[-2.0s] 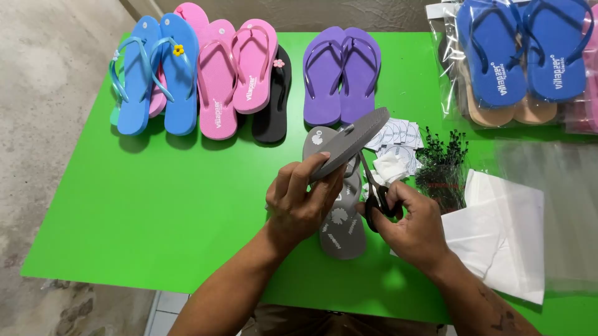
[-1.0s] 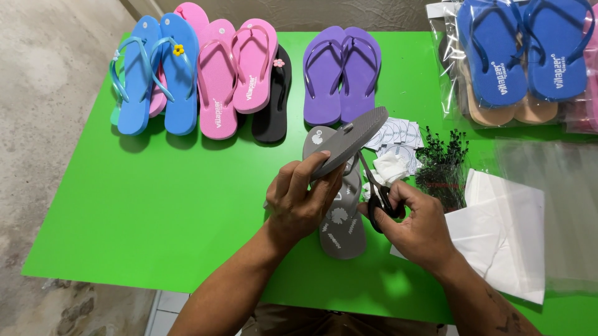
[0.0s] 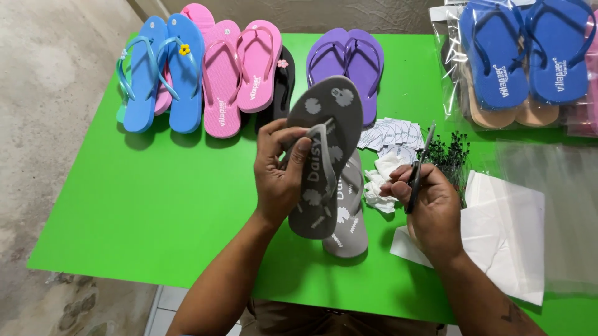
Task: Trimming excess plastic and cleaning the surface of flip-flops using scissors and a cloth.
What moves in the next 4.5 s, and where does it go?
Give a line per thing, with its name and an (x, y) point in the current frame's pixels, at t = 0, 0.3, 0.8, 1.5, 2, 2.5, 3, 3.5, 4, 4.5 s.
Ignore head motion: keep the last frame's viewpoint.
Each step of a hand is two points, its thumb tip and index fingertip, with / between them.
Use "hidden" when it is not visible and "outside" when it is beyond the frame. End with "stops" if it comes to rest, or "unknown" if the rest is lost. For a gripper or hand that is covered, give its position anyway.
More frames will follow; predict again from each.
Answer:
gray Daisy flip-flop: (323, 157) (353, 192) (351, 195) (321, 174) (288, 183) (290, 191) (267, 187) stops
gray Daisy flip-flop: (347, 198) (347, 198) (347, 198) (347, 198) (347, 198) (347, 198) (347, 198) (347, 198) (326, 196) (344, 141)
black-handled scissors: (418, 172) (435, 168) (421, 170) (433, 168) (463, 170) (439, 165) (423, 178) stops
crumpled white tissue: (389, 165) (389, 165) (389, 165) (389, 165) (389, 165) (389, 165) (389, 165) (413, 163) (367, 178) (400, 123)
left hand: (304, 140)/(305, 129) (345, 164)/(349, 152) (344, 170)/(365, 157) (302, 142)/(315, 127) (284, 146)/(282, 143) (297, 151)/(302, 141) (300, 152)/(291, 128) (314, 153)/(298, 147) (306, 141)/(290, 120) (326, 90)/(331, 82)
right hand: (395, 182)/(403, 181) (392, 184)/(408, 178) (386, 186)/(402, 179) (396, 182)/(408, 179) (433, 168)/(423, 185) (432, 172)/(452, 178) (400, 166)/(422, 152) (417, 161)/(429, 161) (346, 180)/(347, 186) (370, 120)/(369, 133)

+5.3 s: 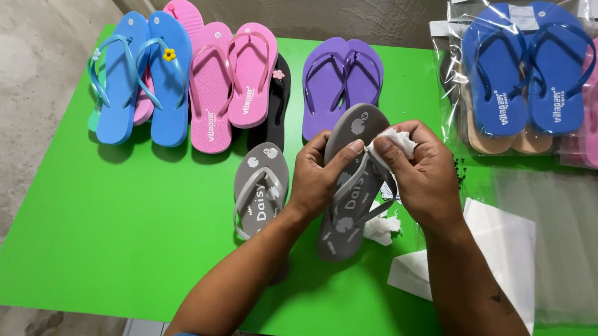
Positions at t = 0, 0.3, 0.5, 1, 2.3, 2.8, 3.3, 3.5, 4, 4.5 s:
gray Daisy flip-flop: (352, 184) (357, 183) (359, 182) (354, 188) (312, 151) (314, 154) (329, 169) (335, 177) (350, 192) (336, 181)
crumpled white tissue: (394, 145) (395, 147) (402, 146) (402, 142) (379, 159) (372, 161) (373, 161) (375, 157) (402, 144) (380, 163)
left hand: (364, 144)/(356, 146) (355, 144)/(356, 143) (365, 158)/(375, 149) (366, 144)/(368, 142) (282, 105)/(299, 112) (291, 108)/(302, 115) (325, 119)/(327, 121) (333, 124)/(336, 131) (354, 133)/(371, 144) (326, 115)/(357, 135)
right hand: (376, 138)/(378, 138) (368, 146)/(372, 143) (375, 141)/(379, 141) (388, 140)/(388, 149) (357, 158)/(355, 155) (349, 161)/(358, 158) (364, 157)/(369, 154) (368, 150)/(372, 149) (393, 153)/(382, 141) (387, 172)/(369, 156)

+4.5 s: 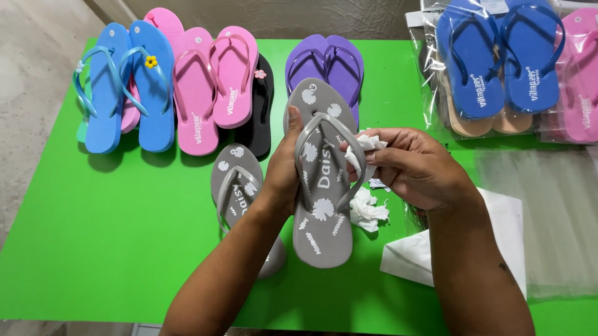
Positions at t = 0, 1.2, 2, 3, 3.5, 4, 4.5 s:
gray Daisy flip-flop: (322, 173) (330, 173) (304, 158) (314, 164) (309, 164) (301, 158) (326, 169)
crumpled white tissue: (363, 151) (372, 134) (315, 182) (341, 159) (326, 182) (335, 178) (366, 154)
left hand: (303, 106)/(336, 124) (308, 119)/(343, 145) (272, 112)/(280, 106) (279, 98)/(322, 142) (270, 98)/(322, 118) (261, 119)/(266, 116) (292, 134)/(307, 117)
right hand: (368, 159)/(349, 144) (358, 130)/(357, 119) (321, 185)/(308, 173) (336, 170)/(321, 155) (321, 183)/(307, 183) (310, 185)/(315, 179) (334, 141)/(348, 166)

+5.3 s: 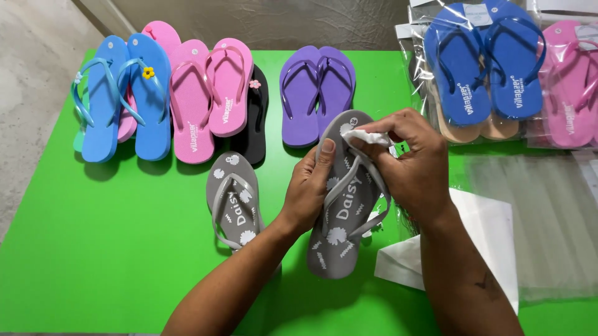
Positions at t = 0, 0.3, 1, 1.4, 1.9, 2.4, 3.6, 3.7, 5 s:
gray Daisy flip-flop: (347, 194) (346, 198) (337, 189) (333, 184) (347, 180) (340, 178) (347, 193) (347, 197) (327, 169)
crumpled white tissue: (368, 138) (366, 139) (367, 136) (376, 129) (376, 134) (351, 165) (402, 114) (382, 128) (366, 141)
left hand: (331, 138)/(345, 157) (331, 139)/(351, 156) (313, 122)/(334, 147) (302, 122)/(326, 140) (308, 142)/(339, 134) (307, 139)/(354, 142) (329, 136)/(374, 153) (338, 143)/(376, 162) (292, 132)/(325, 119)
right hand: (353, 139)/(361, 127) (347, 142)/(364, 130) (346, 136)/(370, 129) (357, 133)/(376, 126) (355, 134)/(373, 126) (339, 170)/(344, 163) (381, 109)/(402, 109) (359, 131)/(374, 121) (359, 146)/(364, 142)

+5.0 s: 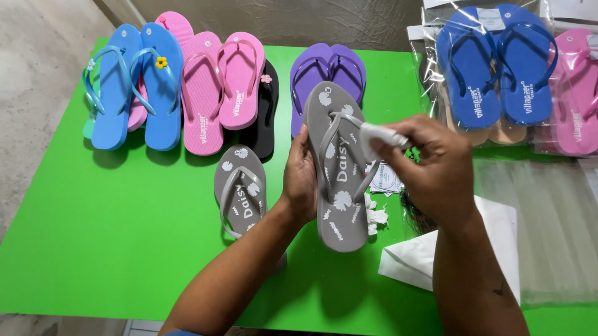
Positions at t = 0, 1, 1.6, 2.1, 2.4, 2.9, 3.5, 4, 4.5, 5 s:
gray Daisy flip-flop: (337, 166) (337, 156) (323, 145) (311, 145) (311, 144) (302, 138) (305, 137) (315, 142) (321, 140) (331, 146)
crumpled white tissue: (381, 138) (355, 149) (346, 153) (331, 194) (322, 182) (346, 222) (355, 216) (363, 172) (376, 146) (388, 132)
left hand: (305, 128)/(336, 116) (310, 124)/(350, 124) (297, 120)/(334, 121) (282, 128)/(319, 126) (275, 119)/(321, 127) (259, 115)/(310, 112) (263, 114)/(315, 111) (283, 114)/(315, 100) (325, 153)/(312, 154) (328, 164)/(345, 145)
right hand: (373, 143)/(378, 139) (367, 151)/(354, 145) (348, 158)/(342, 148) (334, 204)/(331, 197) (328, 188)/(318, 174) (348, 229)/(327, 223) (359, 220)/(341, 217) (355, 181)/(341, 143) (376, 148)/(374, 142) (367, 131)/(383, 132)

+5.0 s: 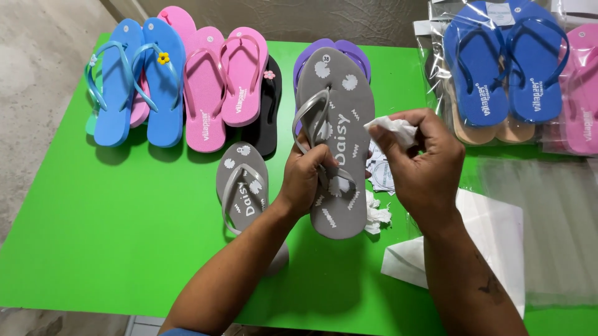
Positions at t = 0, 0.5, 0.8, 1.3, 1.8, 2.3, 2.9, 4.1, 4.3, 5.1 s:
gray Daisy flip-flop: (335, 143) (348, 152) (345, 153) (346, 155) (343, 160) (335, 146) (308, 120) (321, 130) (326, 134) (372, 176)
crumpled white tissue: (394, 130) (430, 115) (378, 151) (389, 149) (403, 138) (432, 130) (386, 149) (407, 137) (377, 189) (471, 118)
left hand: (332, 161)/(350, 142) (342, 168)/(366, 140) (334, 162)/(329, 158) (334, 160)/(325, 159) (329, 159)/(371, 136) (336, 152)/(353, 136) (328, 129)/(333, 117) (316, 114)/(317, 105) (322, 117)/(327, 110) (365, 178)/(377, 148)
right hand: (373, 128)/(389, 130) (410, 104)/(434, 110) (356, 158)/(374, 149) (367, 155)/(382, 145) (382, 152)/(398, 138) (410, 130)/(421, 123) (363, 143)/(389, 144) (393, 137)/(401, 129) (358, 205)/(362, 192) (466, 105)/(471, 103)

